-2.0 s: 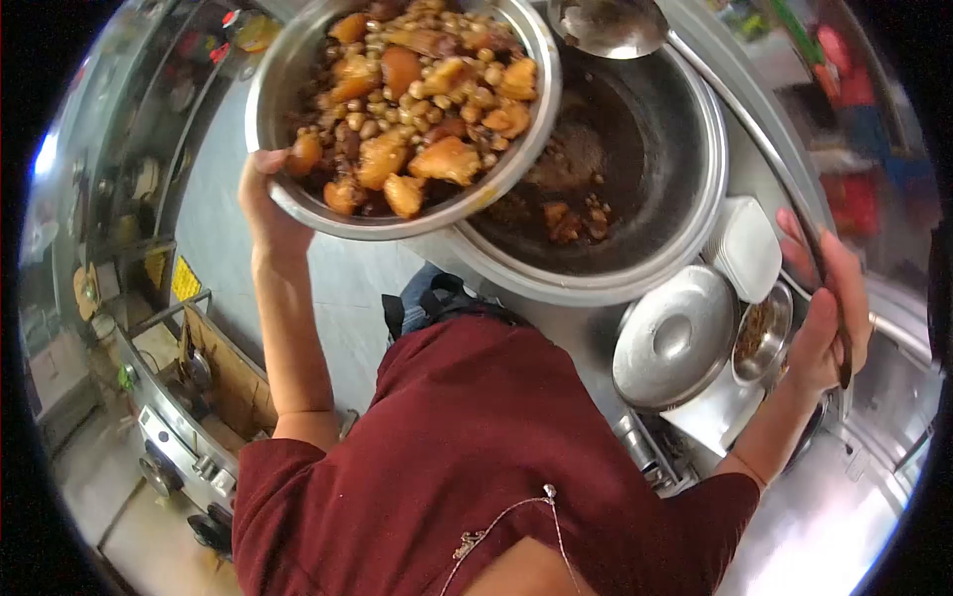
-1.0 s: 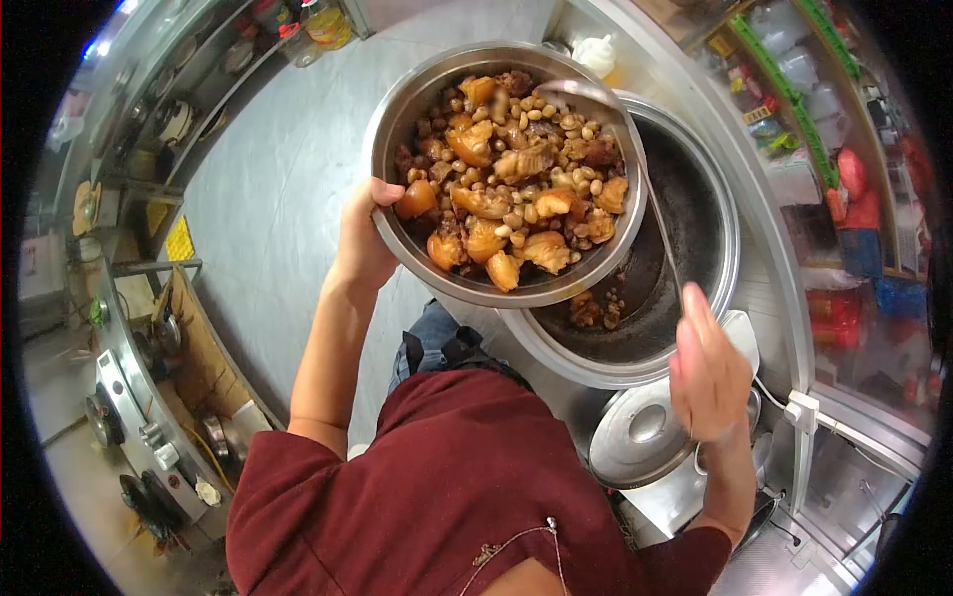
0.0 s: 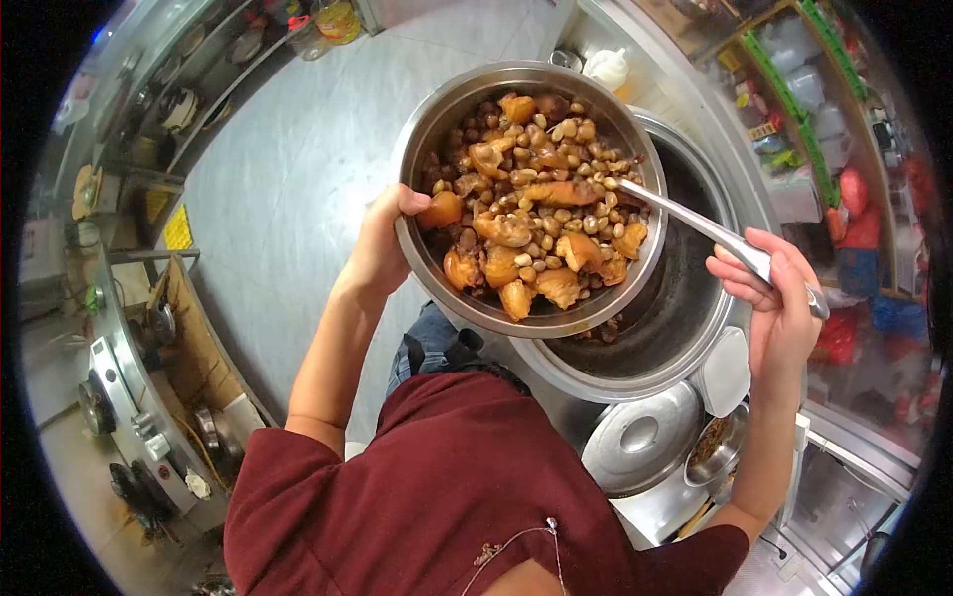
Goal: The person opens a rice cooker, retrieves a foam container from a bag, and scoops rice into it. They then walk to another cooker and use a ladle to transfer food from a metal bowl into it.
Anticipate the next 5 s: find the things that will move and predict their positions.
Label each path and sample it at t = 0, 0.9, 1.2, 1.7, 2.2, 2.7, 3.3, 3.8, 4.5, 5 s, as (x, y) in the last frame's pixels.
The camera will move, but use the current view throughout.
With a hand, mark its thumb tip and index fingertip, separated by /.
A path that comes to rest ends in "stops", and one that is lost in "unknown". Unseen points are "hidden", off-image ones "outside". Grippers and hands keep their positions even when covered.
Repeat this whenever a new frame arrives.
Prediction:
metal bowl of braised pork and peanuts: (530, 200) (534, 199) (534, 199) (531, 198) (523, 196) (515, 193) (487, 171) (485, 169) (505, 181) (513, 182)
long-handled steel ladle: (677, 212) (677, 203) (684, 204) (737, 209) (724, 349) (663, 342) (673, 348) (669, 339) (728, 319) (755, 265)
left hand: (415, 195)/(451, 181) (420, 195)/(458, 182) (418, 194)/(456, 177) (415, 196)/(452, 178) (407, 185)/(437, 166) (410, 177)/(434, 160) (392, 176)/(412, 157) (386, 175)/(410, 157) (385, 177)/(417, 161) (399, 178)/(434, 161)
right hand: (783, 252)/(750, 230) (770, 251)/(736, 228) (798, 264)/(765, 238) (848, 303)/(825, 270) (776, 401)/(761, 380) (689, 383)/(681, 368) (697, 389)/(690, 374) (686, 377)/(680, 360) (786, 409)/(773, 385) (833, 401)/(824, 366)

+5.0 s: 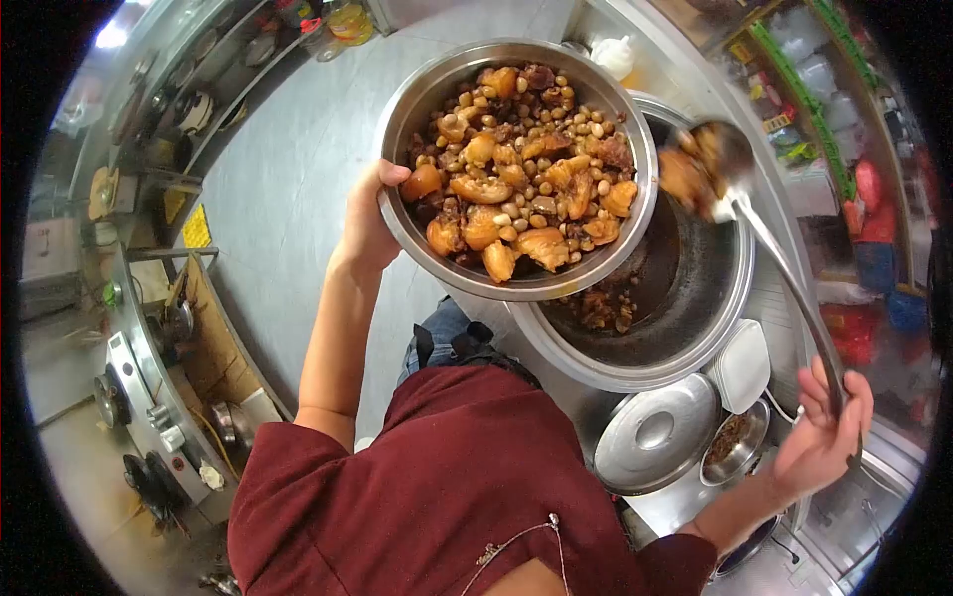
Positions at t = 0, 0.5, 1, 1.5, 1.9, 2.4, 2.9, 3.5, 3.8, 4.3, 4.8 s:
long-handled steel ladle: (771, 253) (663, 221) (711, 181) (771, 206) (678, 335) (705, 173) (682, 175) (659, 169) (673, 170) (667, 166) (699, 169)
right hand: (855, 401)/(845, 363) (685, 350)/(686, 322) (821, 265)/(793, 235) (868, 326)/(850, 294) (689, 398)/(692, 373) (712, 331)/(721, 292) (738, 285)/(731, 252) (683, 272)/(677, 239) (722, 272)/(713, 243) (763, 238)/(737, 214) (813, 237)/(783, 213)

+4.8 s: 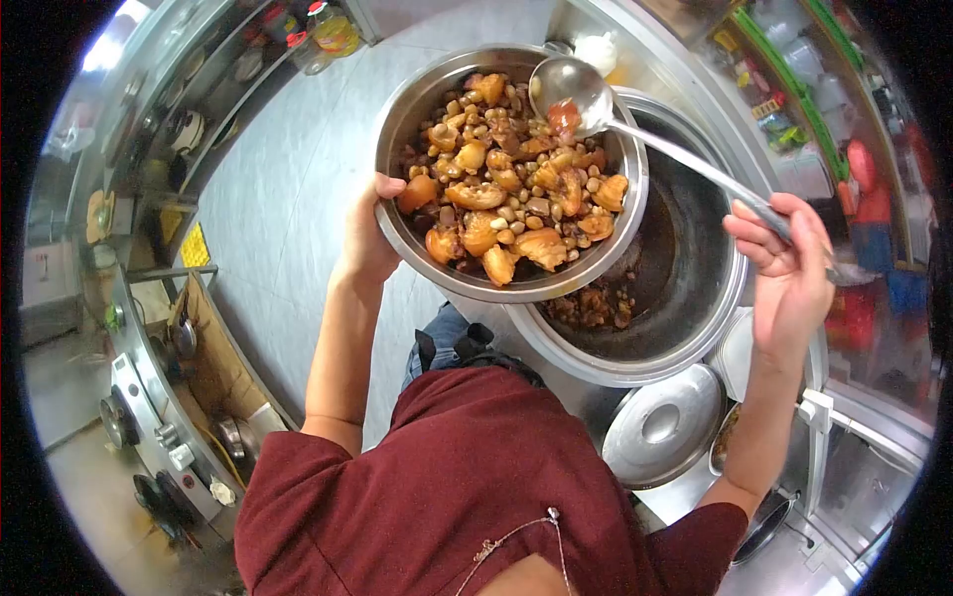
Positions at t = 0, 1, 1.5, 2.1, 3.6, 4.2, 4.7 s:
metal bowl of braised pork and peanuts: (511, 173) (287, 152) (284, 164) (296, 156) (301, 133) (309, 152) (309, 146)
long-handled steel ladle: (685, 158) (645, 341) (690, 216) (675, 328) (608, 282) (694, 335) (713, 267)
left hand: (392, 177)/(425, 158) (233, 234)/(244, 193) (235, 242)/(245, 206) (242, 234)/(254, 196) (242, 201)/(253, 167) (249, 236)/(258, 194) (252, 231)/(262, 191)
right hand: (804, 217)/(772, 196) (662, 361)/(658, 348) (699, 237)/(697, 225) (686, 404)/(682, 373) (630, 319)/(623, 302) (707, 381)/(707, 361) (727, 305)/(722, 288)

